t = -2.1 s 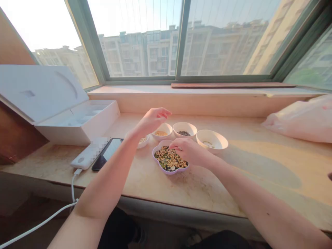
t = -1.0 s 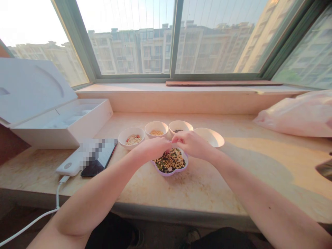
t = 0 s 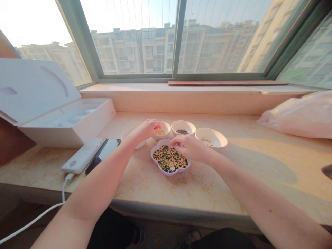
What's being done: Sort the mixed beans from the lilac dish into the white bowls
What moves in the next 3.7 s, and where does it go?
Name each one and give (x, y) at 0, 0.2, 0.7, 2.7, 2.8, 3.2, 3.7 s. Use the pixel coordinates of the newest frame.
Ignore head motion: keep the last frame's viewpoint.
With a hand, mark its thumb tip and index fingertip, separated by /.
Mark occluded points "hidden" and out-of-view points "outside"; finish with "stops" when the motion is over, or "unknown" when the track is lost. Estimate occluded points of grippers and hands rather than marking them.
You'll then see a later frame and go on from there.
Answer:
right hand: (176, 146)/(170, 150) (170, 149)/(163, 152) (167, 151)/(160, 154) (186, 129)/(183, 129) (185, 129)/(182, 130) (185, 131)/(181, 133) (184, 132)/(180, 135)

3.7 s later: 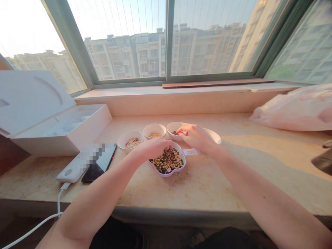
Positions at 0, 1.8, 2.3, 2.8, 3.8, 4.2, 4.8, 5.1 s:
black bean: hidden hidden hidden hidden (168, 135) (176, 129) hidden hidden
left hand: (161, 149)/(170, 152) (155, 134)/(157, 136) (157, 135)/(159, 139) (158, 135)/(159, 141) (157, 136)/(160, 140) (166, 150)/(171, 154) (165, 150)/(169, 158) (167, 150)/(169, 157)

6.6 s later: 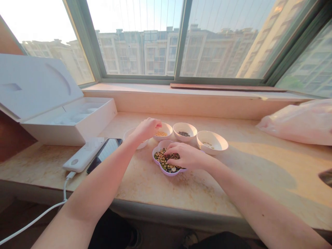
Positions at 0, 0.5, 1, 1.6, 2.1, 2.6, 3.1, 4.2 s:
left hand: (158, 127)/(158, 132) (160, 133)/(162, 135) (163, 135)/(163, 135) (162, 134)/(165, 136) (171, 151)/(173, 157) (170, 153)/(177, 161) (168, 150)/(183, 155) (160, 130)/(168, 129)

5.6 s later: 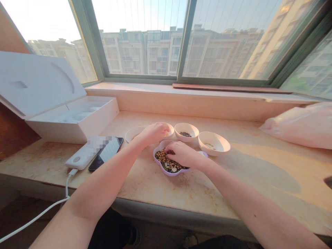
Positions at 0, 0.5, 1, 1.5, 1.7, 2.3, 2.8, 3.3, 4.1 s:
left hand: (166, 135)/(168, 136) (165, 135)/(168, 135) (167, 132)/(172, 133) (168, 153)/(169, 160) (168, 153)/(168, 159) (169, 153)/(170, 159) (170, 154)/(172, 159) (170, 152)/(173, 159) (162, 130)/(165, 131)
right hand: (167, 155)/(164, 160) (171, 155)/(162, 158) (185, 136)/(180, 138) (208, 138)/(202, 138) (208, 140)/(203, 140) (211, 144)/(204, 143) (199, 137)/(197, 138) (193, 135)/(192, 138) (179, 146)/(176, 147)

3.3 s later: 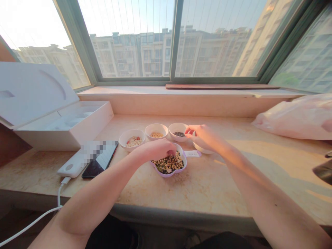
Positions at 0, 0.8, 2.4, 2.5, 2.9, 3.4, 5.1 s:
left hand: (165, 153)/(169, 160) (156, 132)/(160, 132) (151, 137)/(152, 135) stops
right hand: (187, 135)/(186, 138) (174, 146)/(171, 148) (165, 159)/(160, 160) (165, 159)/(160, 159) (165, 159)/(160, 159) (165, 159)/(159, 159) (158, 139)/(154, 140)

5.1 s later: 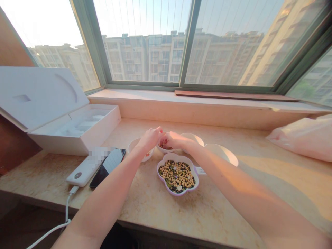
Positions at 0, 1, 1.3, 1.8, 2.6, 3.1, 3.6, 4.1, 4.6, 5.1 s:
yellow soybean: hidden hidden hidden hidden (181, 164) (180, 158) (162, 139) hidden hidden hidden
left hand: (159, 136)/(161, 134) (158, 137)/(161, 136) (154, 138)/(160, 135) (165, 140)/(167, 144) (176, 165)/(174, 171) (176, 158)/(174, 162) (159, 141)/(157, 145) (163, 141)/(162, 145) (167, 146)/(165, 150) (167, 145)/(165, 149)
right hand: (165, 147)/(161, 148) (162, 144)/(160, 147) (169, 137)/(167, 139) (198, 138)/(192, 137) (192, 149)/(188, 147) (190, 149)/(187, 149) (182, 168)/(176, 171) (170, 180)/(171, 174) (174, 169)/(169, 172) (178, 168)/(167, 169)

